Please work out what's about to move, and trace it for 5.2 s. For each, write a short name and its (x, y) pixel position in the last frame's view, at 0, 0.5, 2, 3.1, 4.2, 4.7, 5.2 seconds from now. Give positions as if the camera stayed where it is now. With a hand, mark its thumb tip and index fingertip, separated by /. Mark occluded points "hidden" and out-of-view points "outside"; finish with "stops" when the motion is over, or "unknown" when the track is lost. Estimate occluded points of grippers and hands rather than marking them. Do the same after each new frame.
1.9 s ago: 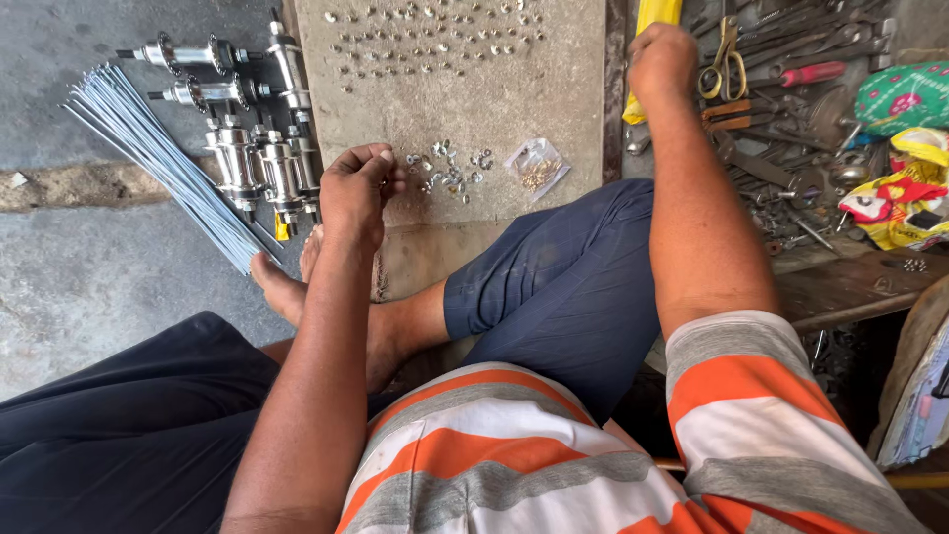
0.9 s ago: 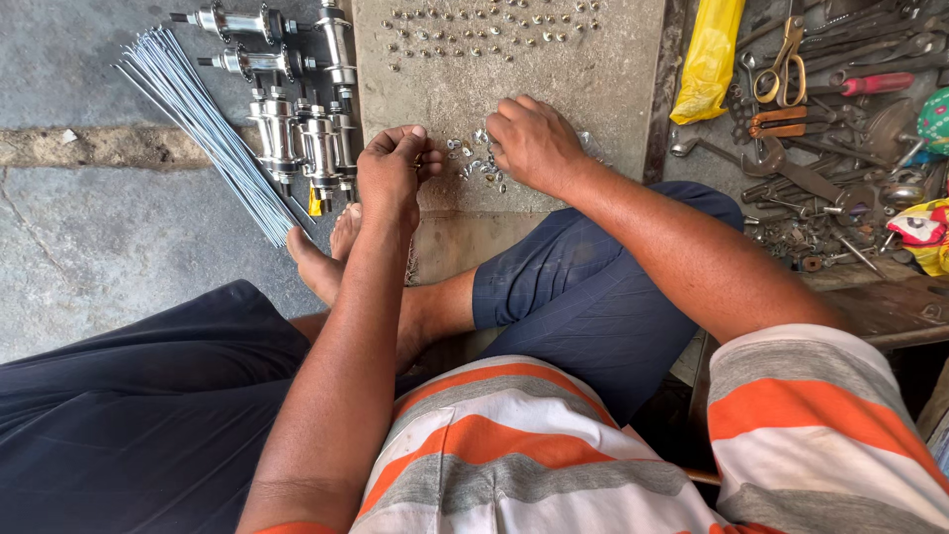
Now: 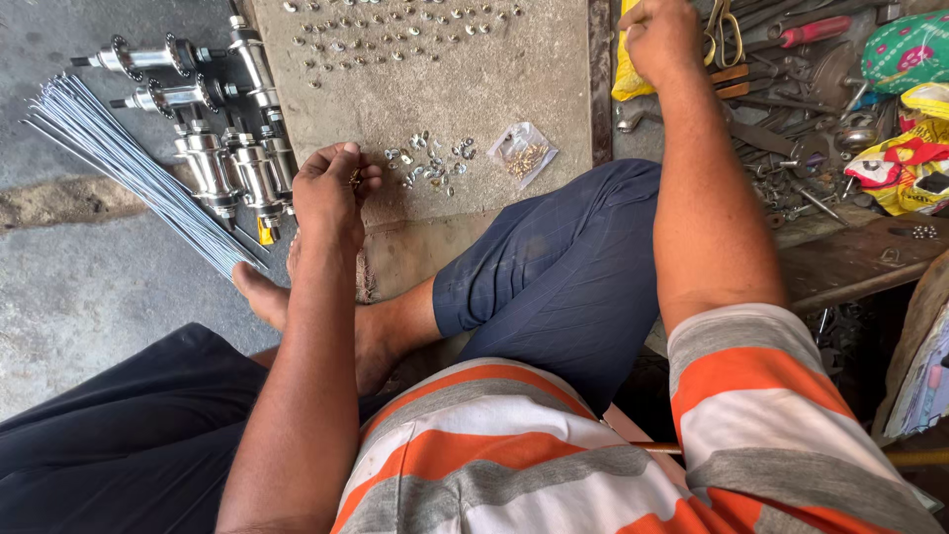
handful of brass spoke nipples: (357, 178) (361, 178) (364, 180) (374, 185) (382, 177) (385, 172) (374, 177)
left hand: (350, 145)/(353, 147) (355, 149)/(357, 145) (362, 150)/(364, 145) (374, 151)/(377, 156) (372, 140)/(387, 150) (375, 153)/(379, 150) (377, 144)/(379, 152)
right hand: (636, 25)/(628, 22) (447, 145)/(441, 136) (465, 150)/(464, 135) (451, 117)/(453, 114) (387, 148)/(392, 142) unknown

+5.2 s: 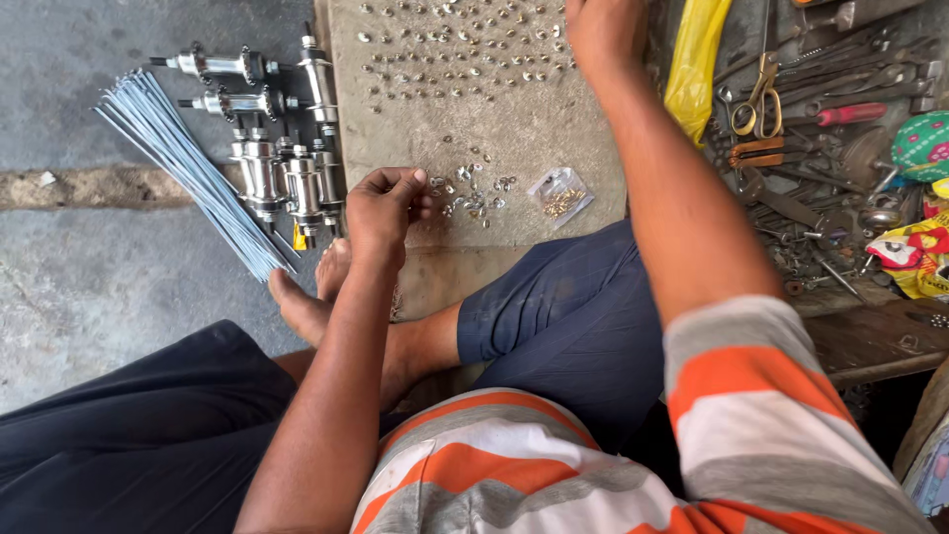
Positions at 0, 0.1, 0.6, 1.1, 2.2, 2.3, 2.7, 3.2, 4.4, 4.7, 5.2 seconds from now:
left hand: (418, 172)/(419, 179) (418, 176)/(419, 178) (419, 180)/(417, 171) (431, 183)/(429, 175) (414, 185)/(431, 174) (412, 181)/(421, 178) (424, 182)/(430, 184) (420, 185)/(421, 184) (434, 186)/(426, 181) (438, 190)/(431, 188) (431, 189)/(438, 179)
right hand: outside/(581, 3) (524, 56)/(527, 56) (442, 147)/(448, 140) (438, 181)/(436, 175) (567, 30)/(568, 23) (576, 17)/(583, 9) (569, 11)/outside (474, 160)/(476, 153) (448, 187)/(446, 181) (451, 195)/(448, 188) (468, 178)/(467, 170)

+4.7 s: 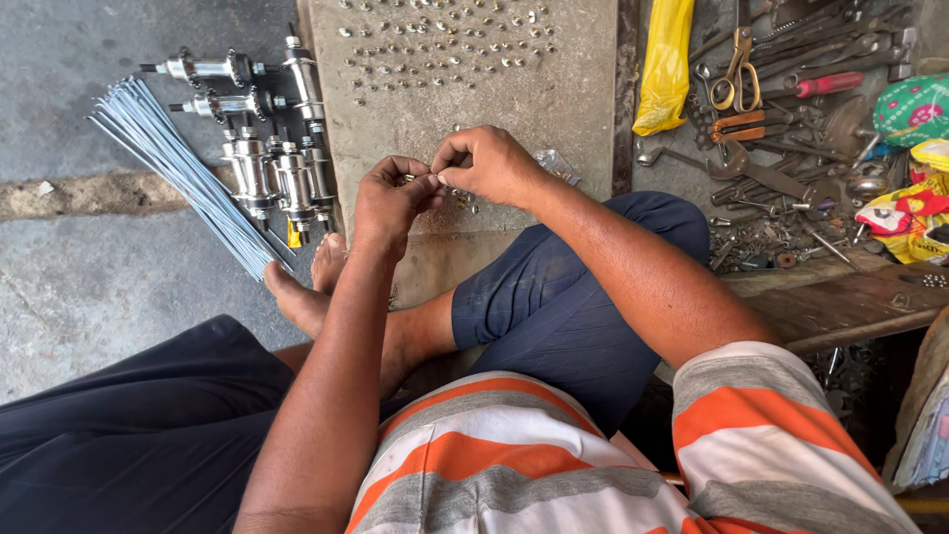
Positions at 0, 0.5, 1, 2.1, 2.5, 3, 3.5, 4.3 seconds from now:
left hand: (432, 174)/(424, 172) (424, 173)/(431, 162) (408, 165)/(410, 165) (422, 170)/(420, 165) (428, 175)/(423, 166) (409, 170)/(420, 161) (406, 162)/(411, 164) (421, 170)/(427, 167)
right hand: (444, 177)/(441, 171) (461, 161)/(460, 154) outside (433, 163)/(432, 162) (436, 174)/(433, 168) (555, 17)/(555, 10) (552, 9)/(565, 8) (461, 153)/(461, 143)

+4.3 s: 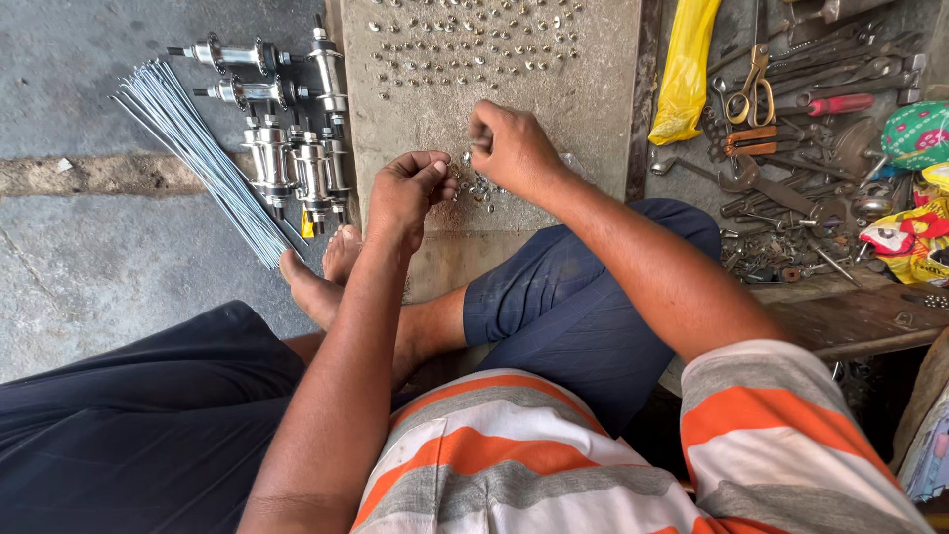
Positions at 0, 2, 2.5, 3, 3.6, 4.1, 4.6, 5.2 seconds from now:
left hand: (440, 163)/(446, 160) (433, 161)/(433, 167) (440, 171)/(441, 169) (446, 175)/(438, 170) (419, 169)/(433, 160) (423, 161)/(429, 167) (428, 166)/(428, 164) (437, 174)/(435, 167)
right hand: (480, 148)/(480, 138) (482, 44)/(483, 35) (486, 160)/(485, 150) (451, 170)/(449, 166) (459, 111)/(456, 101) unknown

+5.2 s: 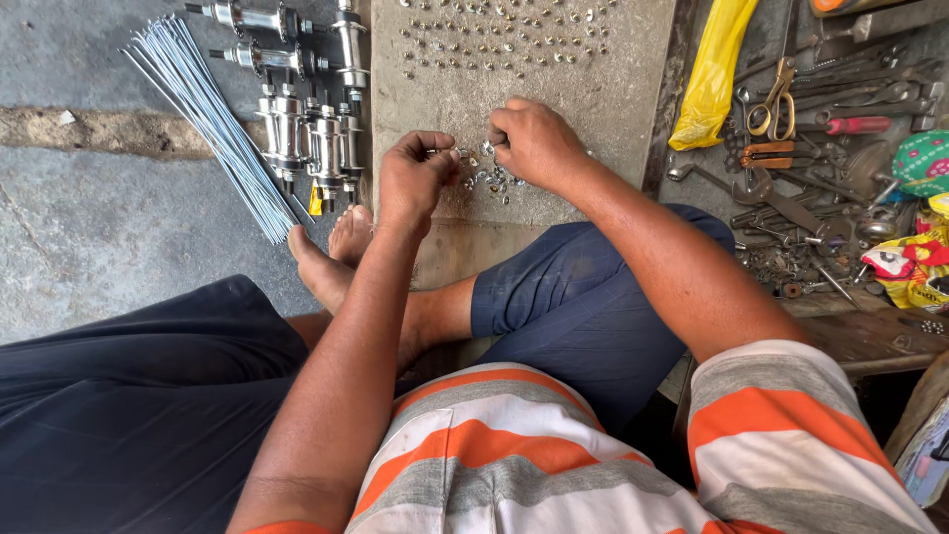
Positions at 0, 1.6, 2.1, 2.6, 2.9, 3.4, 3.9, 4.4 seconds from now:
handful of brass spoke nipples: (439, 157) (442, 168) (436, 164) (434, 159) (442, 157) (459, 170) (450, 169) (438, 164)
small silver washer: hidden hidden hidden (462, 151) (466, 153) (482, 143) hidden hidden
left hand: (453, 154)/(452, 147) (445, 143)/(445, 149) (445, 151)/(447, 148) (460, 155)/(454, 147) (465, 153)/(458, 147) (458, 154)/(468, 145) (451, 140)/(456, 143) (439, 137)/(440, 138)

